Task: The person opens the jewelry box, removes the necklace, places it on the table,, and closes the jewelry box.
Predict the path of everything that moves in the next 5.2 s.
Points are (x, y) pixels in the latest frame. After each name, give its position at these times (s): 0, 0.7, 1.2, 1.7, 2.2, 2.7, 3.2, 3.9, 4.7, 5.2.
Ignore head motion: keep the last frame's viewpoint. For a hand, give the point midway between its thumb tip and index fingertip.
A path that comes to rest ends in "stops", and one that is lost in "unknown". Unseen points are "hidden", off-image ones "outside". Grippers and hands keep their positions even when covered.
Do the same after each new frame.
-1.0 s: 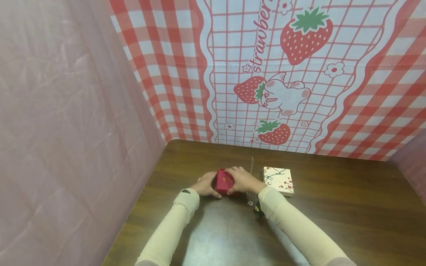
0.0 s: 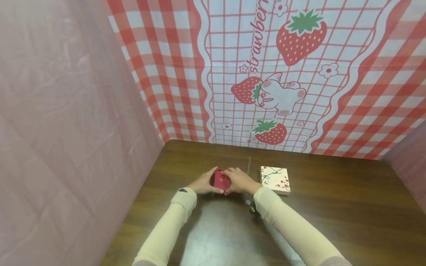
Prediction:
left hand: (224, 178) (225, 178) (225, 178) (224, 178) (223, 176) (223, 175) (222, 175) (226, 169) (239, 164) (249, 167)
right hand: (227, 183) (226, 184) (226, 184) (226, 184) (225, 182) (227, 179) (237, 173) (255, 168) (268, 171) (273, 172)

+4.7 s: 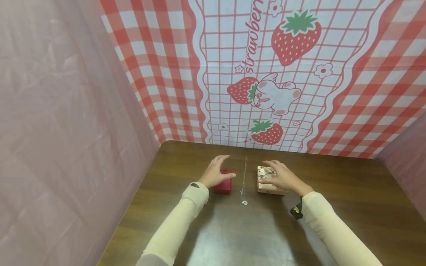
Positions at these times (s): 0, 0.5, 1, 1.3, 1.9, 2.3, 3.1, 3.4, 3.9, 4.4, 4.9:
left hand: (236, 165) (245, 167) (254, 169) (258, 172) (262, 177) (264, 180) stops
right hand: (265, 171) (270, 172) (274, 176) (276, 177) (276, 177) stops

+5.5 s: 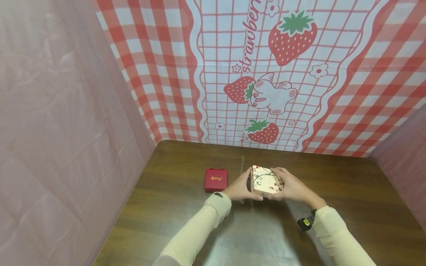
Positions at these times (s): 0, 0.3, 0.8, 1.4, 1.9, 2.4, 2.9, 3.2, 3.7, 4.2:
cream floral box lid: (267, 180) (268, 179) (269, 179) (269, 177) (272, 175) (278, 175) (288, 177) (296, 181) (303, 190) (304, 204)
tan box base with black insert: (262, 191) (262, 191) (263, 190) (262, 188) (262, 187) (263, 184) stops
right hand: (273, 182) (272, 182) (273, 182) (274, 179) (277, 177) (283, 177) (293, 179) (300, 183) (307, 192) (307, 205)

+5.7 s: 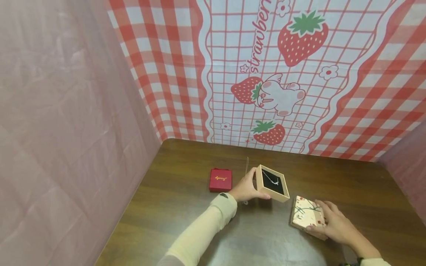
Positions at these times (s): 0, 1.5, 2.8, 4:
right hand: (314, 213) (301, 190) (288, 187) (287, 187)

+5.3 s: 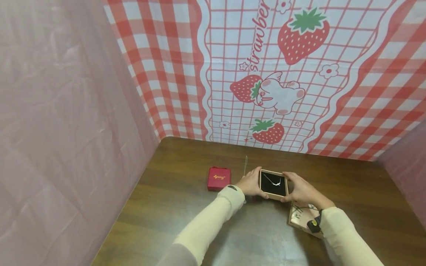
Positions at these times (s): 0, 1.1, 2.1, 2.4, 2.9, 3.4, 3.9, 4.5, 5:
right hand: (284, 185) (284, 188) (284, 176) (280, 177) (276, 184) (277, 187) (275, 187) (275, 180) (279, 178)

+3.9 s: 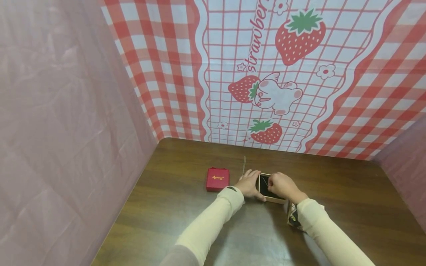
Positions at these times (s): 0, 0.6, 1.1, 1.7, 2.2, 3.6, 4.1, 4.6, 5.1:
silver necklace with curved pendant: (268, 183) (269, 178) (272, 176) (275, 175) stops
right hand: (274, 187) (273, 180) (277, 178) (282, 176) (284, 175) stops

